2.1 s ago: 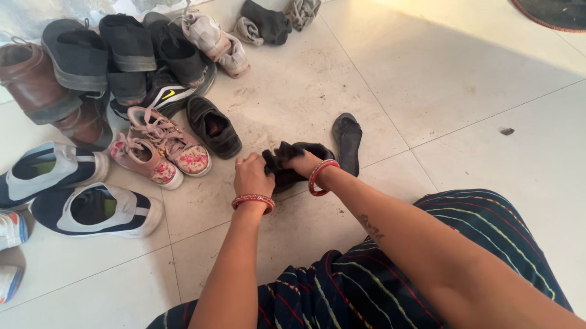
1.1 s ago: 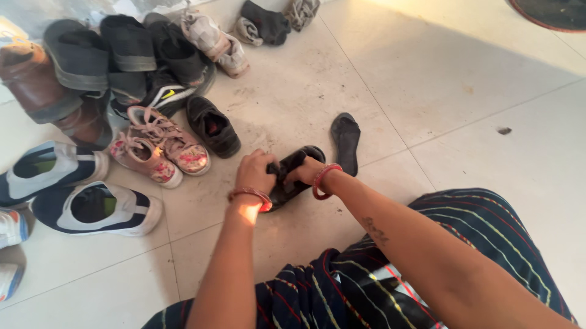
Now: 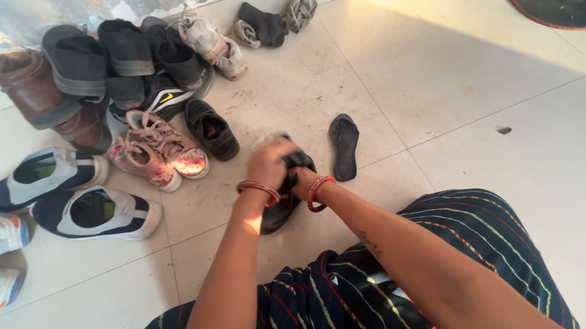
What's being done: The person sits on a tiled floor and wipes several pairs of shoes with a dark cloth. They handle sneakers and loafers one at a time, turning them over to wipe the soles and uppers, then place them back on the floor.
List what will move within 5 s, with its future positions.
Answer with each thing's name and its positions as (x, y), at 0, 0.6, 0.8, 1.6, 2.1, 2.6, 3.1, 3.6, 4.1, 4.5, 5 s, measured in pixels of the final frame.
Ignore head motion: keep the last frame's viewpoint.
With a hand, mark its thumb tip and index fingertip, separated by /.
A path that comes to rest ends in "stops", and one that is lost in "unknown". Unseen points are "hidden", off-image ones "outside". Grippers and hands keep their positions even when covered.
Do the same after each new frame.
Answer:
black strap shoe: (282, 196) (278, 187) (275, 186) (260, 160) (281, 129) (292, 143) (280, 137) (289, 131) (314, 135) (309, 132) (312, 136)
dark wiping cloth: (295, 160) (229, 182) (163, 194) (184, 212) stops
left hand: (281, 157)/(294, 146) (222, 179)/(219, 178) (213, 192)/(188, 175) (243, 173)/(230, 166) (236, 160)/(229, 156) (237, 164)/(233, 160) (282, 149)/(267, 159) (286, 168)/(259, 137) (302, 171)/(283, 133) (304, 166)/(282, 132) (307, 170)/(282, 138)
right hand: (286, 187)/(284, 185) (280, 187)/(284, 183) (275, 184)/(279, 177) (285, 177)/(284, 172) (303, 153)/(299, 151) (308, 164)/(308, 165) (296, 148)/(290, 149) (366, 100)/(350, 119) (367, 85)/(327, 113) (370, 89)/(337, 115) (361, 82)/(320, 107)

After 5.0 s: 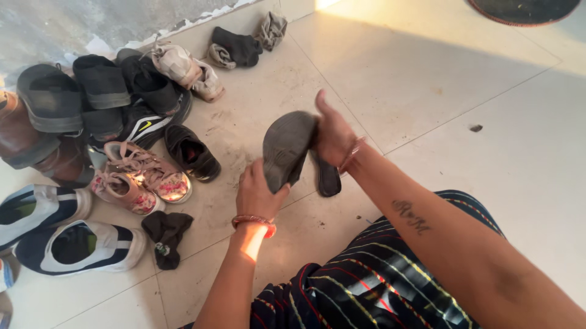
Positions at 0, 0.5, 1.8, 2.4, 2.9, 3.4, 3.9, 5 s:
black strap shoe: (287, 149) (283, 144) (272, 159) (273, 175) stops
dark wiping cloth: (167, 237) (167, 237) (167, 237) (167, 237) (170, 219) (257, 140) (359, 150) (310, 135)
black insole: (327, 175) (327, 175) (327, 175) (323, 153) (325, 153) (332, 159) (320, 157) (333, 152)
left hand: (285, 182)/(257, 153) (284, 180)/(257, 155) (247, 168)/(268, 170) (221, 192)/(205, 181) (175, 224)/(168, 215) (244, 155)/(248, 139) (352, 161)/(362, 154) (311, 144)/(312, 145)
right hand: (330, 92)/(294, 119) (343, 101)/(314, 126) (291, 170)/(292, 165) (326, 180)/(341, 153) (341, 157)/(340, 152) (373, 152)/(369, 149) (390, 181)/(363, 173) (376, 173)/(360, 164)

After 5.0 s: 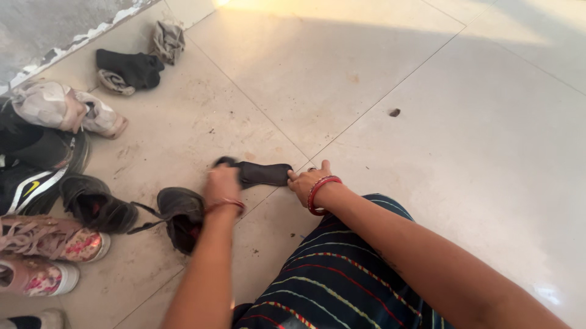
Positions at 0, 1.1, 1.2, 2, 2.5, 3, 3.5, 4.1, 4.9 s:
dark wiping cloth: (224, 164) (209, 172) (225, 161) (285, 202) (276, 230) stops
black insole: (259, 174) (255, 172) (259, 170) (256, 168) (252, 148) (249, 149) (246, 150) (197, 196) (182, 228)
left hand: (231, 171)/(234, 171) (224, 185)/(223, 183) (238, 182)/(239, 179) (276, 219)/(286, 207) (245, 214)/(243, 201) (222, 217)/(227, 208) (212, 220)/(219, 211) (188, 238)/(190, 237) (175, 233)/(152, 225)
right hand: (307, 191)/(291, 181) (307, 193)/(290, 180) (306, 194)/(290, 180) (292, 169)/(286, 165) (269, 161)/(276, 155) (272, 162)/(274, 161) (248, 168)/(257, 164) (194, 202)/(197, 202) (190, 202)/(187, 218)

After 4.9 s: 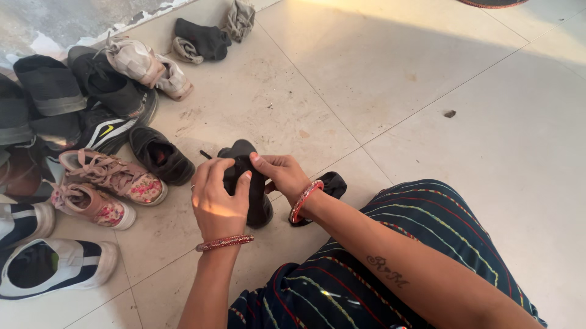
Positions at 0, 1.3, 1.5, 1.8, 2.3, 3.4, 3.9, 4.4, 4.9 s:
black strap shoe: (257, 206) (257, 206) (257, 206) (257, 206) (257, 206) (238, 195) (238, 197) (240, 204) (246, 192)
black insole: (242, 178) (255, 202) (255, 197) (245, 160) (237, 177) (194, 167) (188, 162) (239, 173) (237, 184)
left hand: (246, 174)/(231, 163) (233, 175)/(230, 173) (221, 170)/(217, 157) (267, 179)/(245, 145) (233, 168)/(206, 149) (186, 170)/(178, 164) (179, 168)/(181, 162) (245, 188)/(222, 170) (242, 186)/(235, 203)
right hand: (254, 155)/(246, 171) (245, 190)/(248, 187) (245, 174)/(241, 177) (258, 140)/(244, 148) (250, 142)/(240, 152) (264, 186)/(263, 168) (259, 216)/(248, 165) (254, 211)/(248, 144) (265, 167)/(276, 162)

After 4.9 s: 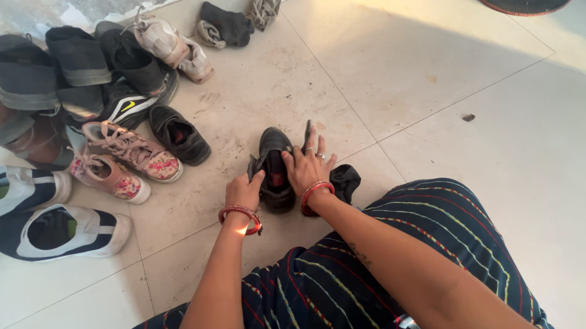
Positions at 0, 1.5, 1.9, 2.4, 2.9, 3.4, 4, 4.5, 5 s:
black strap shoe: (277, 170) (279, 180) (282, 186) (279, 180) (278, 179) (278, 182) (288, 179) (289, 172) (295, 172)
black insole: (255, 169) (257, 171) (264, 163) (253, 166) (252, 165) (250, 165) (279, 167) (279, 169) (278, 164)
left hand: (261, 171)/(252, 188) (265, 167)/(253, 171) (274, 167)/(258, 151) (262, 171)/(254, 167) (263, 172)/(259, 169) (259, 155)/(249, 152) (296, 179)/(286, 162) (294, 185)/(284, 173) (292, 178)/(281, 162)
right hand: (284, 154)/(294, 151) (281, 166)/(276, 141) (288, 169)/(283, 160) (281, 199)/(277, 149) (289, 187)/(277, 142) (287, 160)/(293, 156) (303, 138)/(307, 139) (305, 132)/(310, 133) (314, 143)/(318, 139)

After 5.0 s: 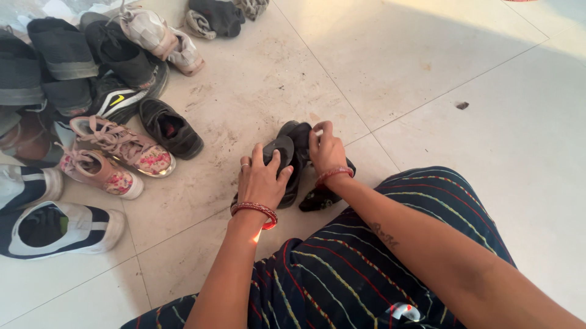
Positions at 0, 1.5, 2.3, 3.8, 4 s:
black strap shoe: (293, 163) (286, 175) (286, 168) (284, 161) (283, 160)
black insole: (276, 155) (285, 147) (267, 147) (278, 164) (278, 166)
left hand: (290, 169)/(279, 152) (290, 171)/(273, 148) (260, 162)/(254, 156) (276, 184)/(276, 180) (279, 185)/(277, 181)
right hand: (312, 133)/(316, 130) (296, 144)/(296, 126) (293, 155)/(287, 131) (294, 154)/(290, 126) (294, 155)/(289, 126)

